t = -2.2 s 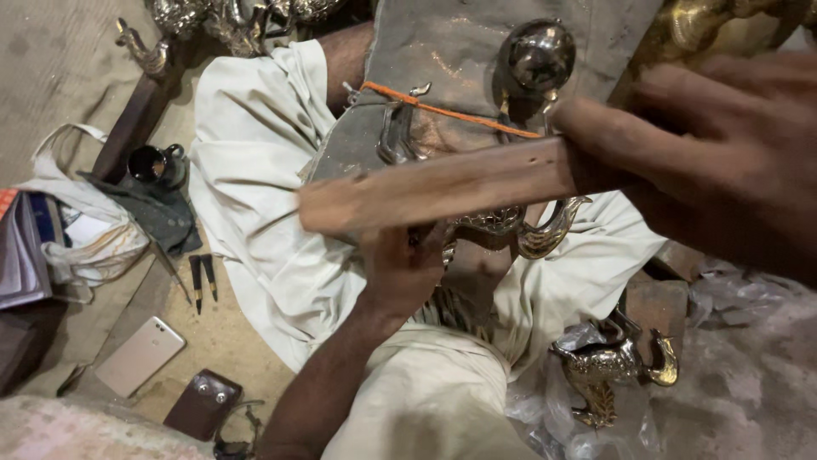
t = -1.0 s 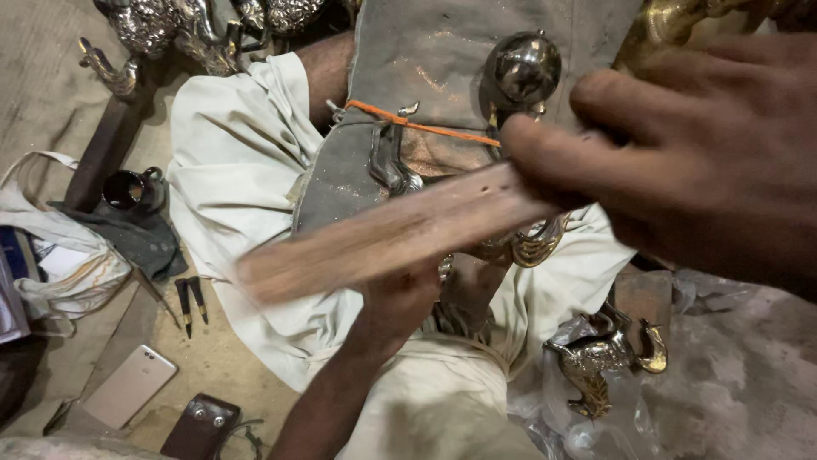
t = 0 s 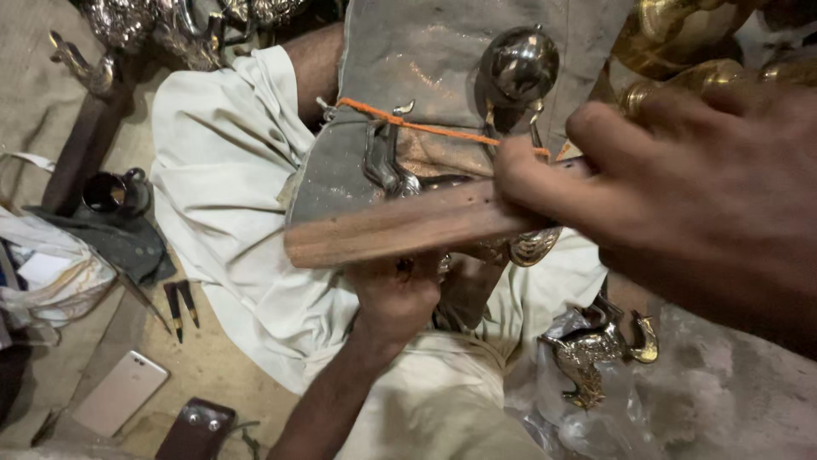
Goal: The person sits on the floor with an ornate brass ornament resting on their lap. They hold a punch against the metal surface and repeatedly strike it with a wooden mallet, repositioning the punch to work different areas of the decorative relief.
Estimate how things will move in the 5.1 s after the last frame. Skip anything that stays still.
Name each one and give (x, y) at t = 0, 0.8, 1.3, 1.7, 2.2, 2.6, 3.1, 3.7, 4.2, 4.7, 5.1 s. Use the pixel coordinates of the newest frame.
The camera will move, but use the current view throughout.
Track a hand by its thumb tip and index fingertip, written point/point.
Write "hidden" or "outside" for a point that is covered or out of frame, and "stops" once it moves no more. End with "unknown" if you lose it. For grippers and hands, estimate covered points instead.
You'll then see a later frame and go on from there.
wooden mallet stick: (460, 215) (448, 223) (557, 112) (568, 136) (555, 148) (565, 161) (532, 173) (644, 164) (610, 149) (544, 174) (557, 175)
dark metal punch: (405, 266) (402, 265) (450, 193) (494, 183) (491, 192) (494, 195) (498, 199) (503, 203) (502, 201) (490, 197) (481, 193)
left hand: (432, 243)/(424, 238) (433, 240)/(432, 240) (460, 214)/(467, 150) (448, 215)/(503, 156) (446, 220)/(491, 173) (441, 232)/(506, 174) (457, 243)/(508, 182) (444, 229)/(506, 184) (443, 223)/(508, 182) (440, 223)/(508, 175) (436, 203)/(509, 154)
right hand: (586, 213)/(522, 151) (584, 233)/(527, 162) (598, 231)/(638, 129) (621, 194)/(641, 125) (625, 205)/(614, 145) (640, 198)/(652, 137) (625, 191)/(623, 155) (621, 218)/(669, 170) (610, 220)/(627, 172) (619, 210)/(621, 173) (613, 238)/(624, 190)

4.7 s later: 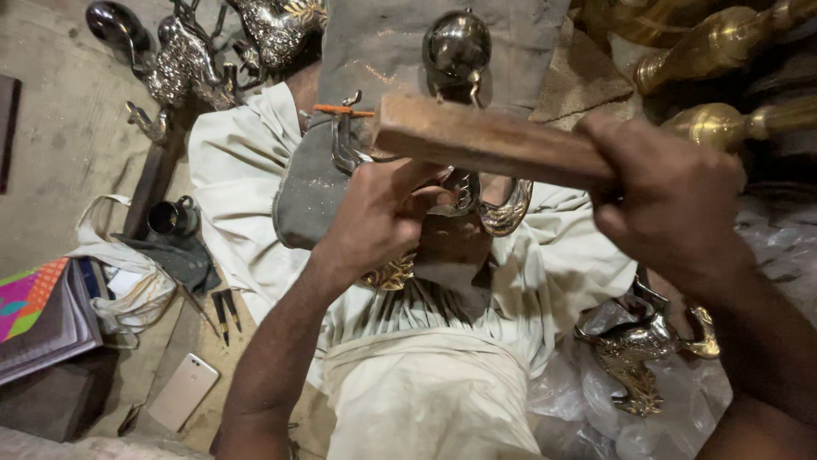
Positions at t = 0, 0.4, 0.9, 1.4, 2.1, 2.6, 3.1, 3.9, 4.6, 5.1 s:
wooden mallet stick: (511, 146) (528, 146) (561, 169) (539, 164) (627, 160) (626, 161) (522, 175) (624, 170) (618, 152) (535, 174)
dark metal punch: (453, 172) (445, 170) (467, 177) (471, 172) (467, 180) (474, 191) (476, 192) (478, 193) (475, 191) (470, 184)
left hand: (414, 205)/(459, 146) (410, 188)/(456, 127) (417, 191)/(486, 158) (405, 188)/(482, 153) (416, 200)/(477, 158) (445, 207)/(487, 167) (444, 207)/(488, 177) (441, 212)/(488, 176) (410, 211)/(488, 168) (406, 200)/(483, 166)
right hand: (597, 171)/(584, 130) (602, 202)/(597, 149) (560, 249)/(602, 198) (569, 243)/(593, 192) (585, 209)/(647, 166) (581, 236)/(632, 201) (582, 236)/(592, 199) (573, 230)/(630, 191) (573, 231)/(619, 189) (582, 235)/(596, 184)

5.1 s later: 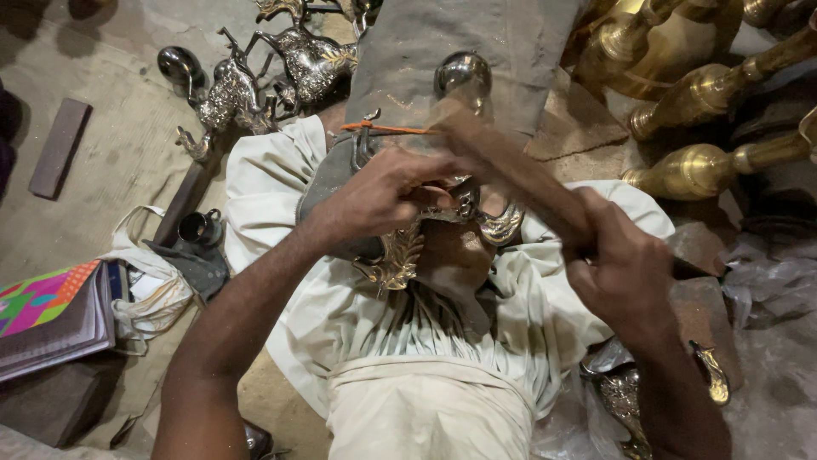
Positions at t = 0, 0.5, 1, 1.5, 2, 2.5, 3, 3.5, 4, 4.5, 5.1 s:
wooden mallet stick: (526, 181) (656, 207) (630, 232) (574, 241) (611, 291) (642, 282) (648, 272) (584, 295) (641, 270) (655, 264) (593, 268)
dark metal punch: (466, 183) (442, 120) (492, 152) (496, 182) (494, 187) (491, 197) (499, 183) stops
left hand: (410, 197)/(477, 166) (441, 155)/(448, 92) (473, 182)/(523, 142) (470, 198)/(536, 182) (463, 198)/(517, 188) (452, 204)/(507, 196) (471, 195)/(527, 179) (474, 193)/(523, 176) (481, 194)/(539, 176) (472, 195)/(528, 178) (473, 194)/(532, 178)
right hand: (570, 240)/(578, 188) (571, 263)/(611, 245) (564, 289)/(602, 274) (531, 287)/(569, 267) (542, 293)/(568, 282) (550, 287)/(599, 266) (558, 279)/(602, 257) (542, 298)/(564, 291) (562, 287)/(604, 272) (564, 276)/(601, 260) (547, 293)/(578, 276)

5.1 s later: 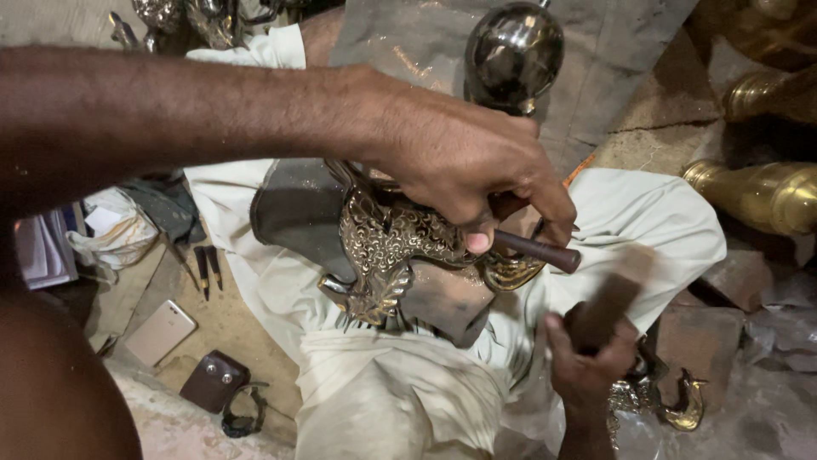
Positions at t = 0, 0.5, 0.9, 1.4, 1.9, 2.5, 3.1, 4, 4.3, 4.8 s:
wooden mallet stick: (608, 304) (687, 361) (672, 350) (588, 319) (698, 358) (664, 409) (727, 359) (679, 376) (752, 444) (751, 427)
dark metal punch: (529, 248) (529, 249) (530, 249) (528, 249) (539, 271) (513, 300) (543, 271) (529, 279) stops
left hand: (483, 261)/(571, 253) (488, 261)/(575, 254) (489, 258)/(570, 251) (485, 267)/(569, 260) (484, 265)/(575, 274) (488, 262)/(536, 319) (492, 254)/(586, 268) (495, 258)/(552, 294) (491, 270)/(563, 297) (485, 267)/(559, 291)
right hand: (545, 316)/(587, 308) (568, 337)/(612, 326) (559, 324)/(583, 324) (534, 330)/(567, 322) (599, 366)/(663, 371) (603, 379)/(659, 394) (636, 359)/(682, 357) (621, 326)/(650, 342) (629, 352)/(664, 363) (631, 343)/(651, 363)

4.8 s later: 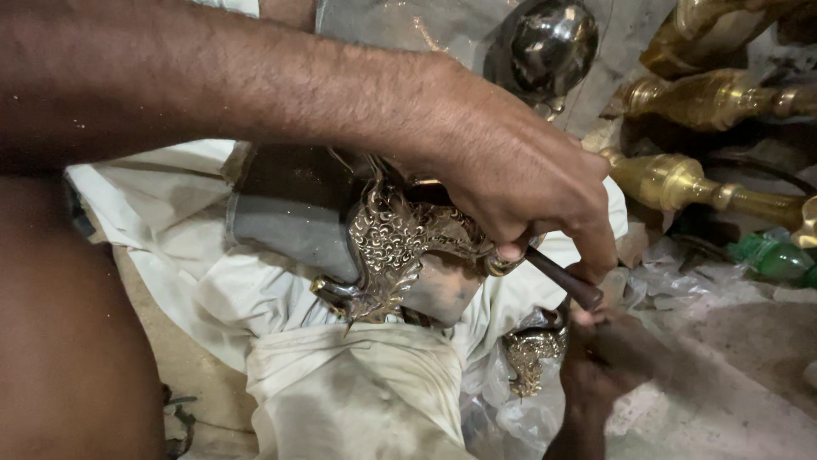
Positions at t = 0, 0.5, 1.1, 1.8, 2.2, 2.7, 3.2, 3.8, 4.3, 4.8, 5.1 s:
wooden mallet stick: (664, 364) (654, 371) (615, 327) (585, 356) (665, 355) (644, 399) (596, 349) (574, 340) (630, 392) (604, 370) (604, 360)
dark metal punch: (557, 275) (559, 272) (555, 290) (534, 301) (550, 287) stops
left hand: (513, 266)/(581, 284) (526, 287)/(609, 304) (517, 283)/(575, 293) (513, 279)/(567, 302) (517, 281)/(574, 301) (517, 282)/(573, 302) (516, 282)/(570, 299) (515, 281)/(570, 297) (519, 279)/(573, 295) stops
right hand: (576, 310)/(590, 324) (566, 309)/(586, 334) (539, 332)/(586, 332) (553, 349)/(614, 355) (562, 333)/(626, 336) (535, 345)/(582, 339) (517, 327)/(569, 318) (509, 317)/(563, 311) (532, 349)/(593, 349) (531, 327)/(562, 329) (538, 333)/(583, 330)

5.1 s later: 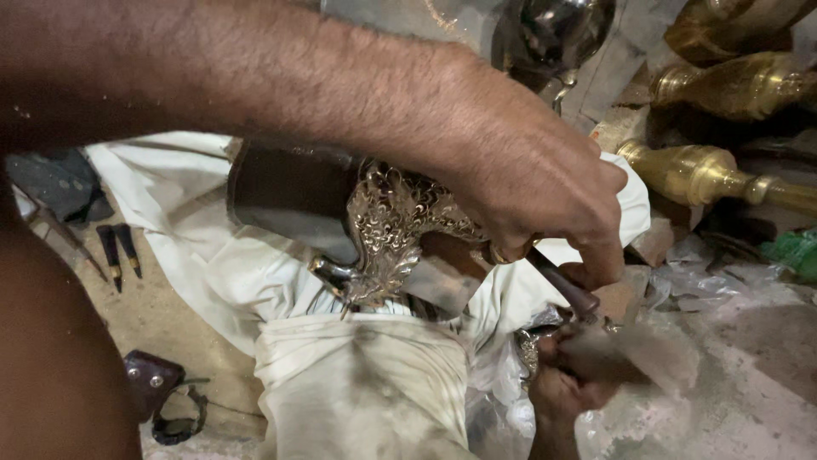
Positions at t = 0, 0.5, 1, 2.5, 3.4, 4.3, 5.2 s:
wooden mallet stick: (619, 358) (627, 372) (655, 338) (620, 339) (620, 344) (656, 378) (674, 354)
left hand: (525, 263)/(583, 277) (521, 263)/(578, 277) (512, 277)/(568, 291) (509, 276)/(564, 286) (517, 293)/(579, 296) (517, 286)/(574, 287) (523, 260)/(596, 282)
right hand: (548, 328)/(598, 326) (561, 329)/(611, 328) (577, 345)/(639, 347) (562, 342)/(626, 343) (568, 346)/(617, 350) (586, 357)/(623, 343) (600, 341)/(650, 318)

